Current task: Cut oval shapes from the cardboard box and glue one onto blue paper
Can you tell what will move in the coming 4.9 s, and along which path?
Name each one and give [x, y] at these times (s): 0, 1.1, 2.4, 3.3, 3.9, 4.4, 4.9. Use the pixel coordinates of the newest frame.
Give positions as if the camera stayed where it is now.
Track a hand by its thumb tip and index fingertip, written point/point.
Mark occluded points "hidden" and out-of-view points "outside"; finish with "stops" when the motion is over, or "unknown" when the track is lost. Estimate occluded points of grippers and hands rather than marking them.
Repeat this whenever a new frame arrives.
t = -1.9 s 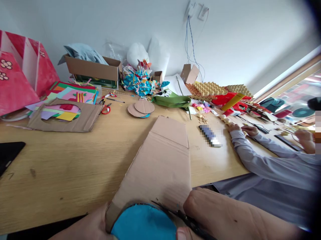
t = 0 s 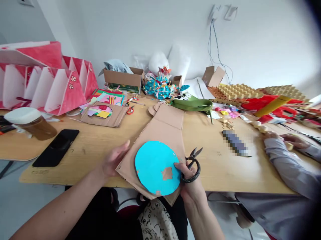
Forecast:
long brown cardboard sheet: [160, 141] [141, 127] [128, 131] [133, 136] [143, 141] [145, 140] [150, 140]
blue paper-covered oval: [157, 167] [113, 136] [79, 135] [94, 132] [94, 129] [102, 131] [108, 132]
large black scissors: [191, 165] [162, 168] [162, 175] stops
left hand: [129, 144]/[143, 152] [118, 140]/[115, 140] unknown
right hand: [174, 163]/[175, 158] [159, 169]/[163, 167] [98, 121]/[108, 106] [110, 118]/[118, 114] [111, 119]/[125, 112] [118, 122]/[129, 114] [123, 124]/[135, 115]

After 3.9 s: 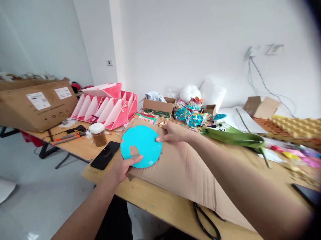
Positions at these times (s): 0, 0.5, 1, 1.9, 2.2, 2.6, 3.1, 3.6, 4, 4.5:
long brown cardboard sheet: [181, 167] [181, 166] [187, 168] [187, 158] [189, 155] [184, 152] [187, 149] [192, 154] [195, 160] [188, 153]
blue paper-covered oval: [141, 146] [145, 149] [150, 151] [147, 146] [149, 145] [147, 144] [151, 146] [153, 149] stops
large black scissors: [205, 219] [205, 219] [205, 219] [205, 219] [221, 211] [231, 217] [245, 195] [230, 191] [220, 192] [234, 187]
left hand: [143, 155]/[142, 144] [150, 158]/[147, 148] [153, 160]/[153, 152] [151, 154]/[150, 149] [154, 156]/[151, 148] [153, 155]/[149, 145] [157, 156]/[151, 146] [158, 158]/[150, 147] [157, 157]/[152, 147] [157, 158]/[159, 154]
right hand: [155, 141]/[163, 136] [159, 144]/[166, 138] [163, 146]/[172, 140] unknown

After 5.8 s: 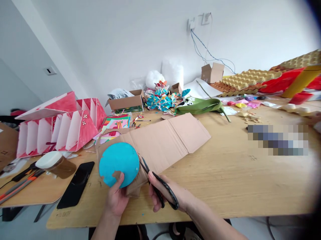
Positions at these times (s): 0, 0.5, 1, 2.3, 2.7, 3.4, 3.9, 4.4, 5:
long brown cardboard sheet: [155, 147] [156, 145] [165, 148] [164, 149] [164, 148] [167, 152] stops
blue paper-covered oval: [119, 165] [118, 165] [125, 165] [129, 177] [127, 177] [128, 181] [130, 186] stops
large black scissors: [156, 183] [158, 182] [161, 180] [168, 184] [166, 184] [167, 187] [166, 185] [161, 188] [149, 188]
left hand: [125, 173]/[127, 166] [124, 174]/[124, 166] [129, 174]/[131, 166] [135, 184]/[137, 176] [134, 185]/[132, 175] [133, 190]/[134, 178] [136, 195]/[138, 182] [135, 196]/[136, 181] [134, 196]/[136, 178]
right hand: [149, 169]/[151, 194] [147, 169]/[153, 197] [151, 162]/[152, 193] [150, 165]/[161, 194] [148, 176]/[164, 193] [148, 179]/[170, 189] [148, 173]/[164, 192] [148, 179]/[170, 190] [149, 177]/[169, 186]

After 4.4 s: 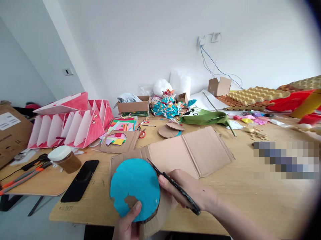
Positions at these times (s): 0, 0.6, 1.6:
long brown cardboard sheet: [171, 157] [171, 157] [175, 151]
large black scissors: [174, 185] [174, 183] [174, 173]
left hand: [139, 198]/[140, 183] [138, 197]/[139, 180] [137, 206]/[144, 177]
right hand: [155, 181]/[174, 195] [156, 178]/[174, 191] [156, 176]/[174, 184]

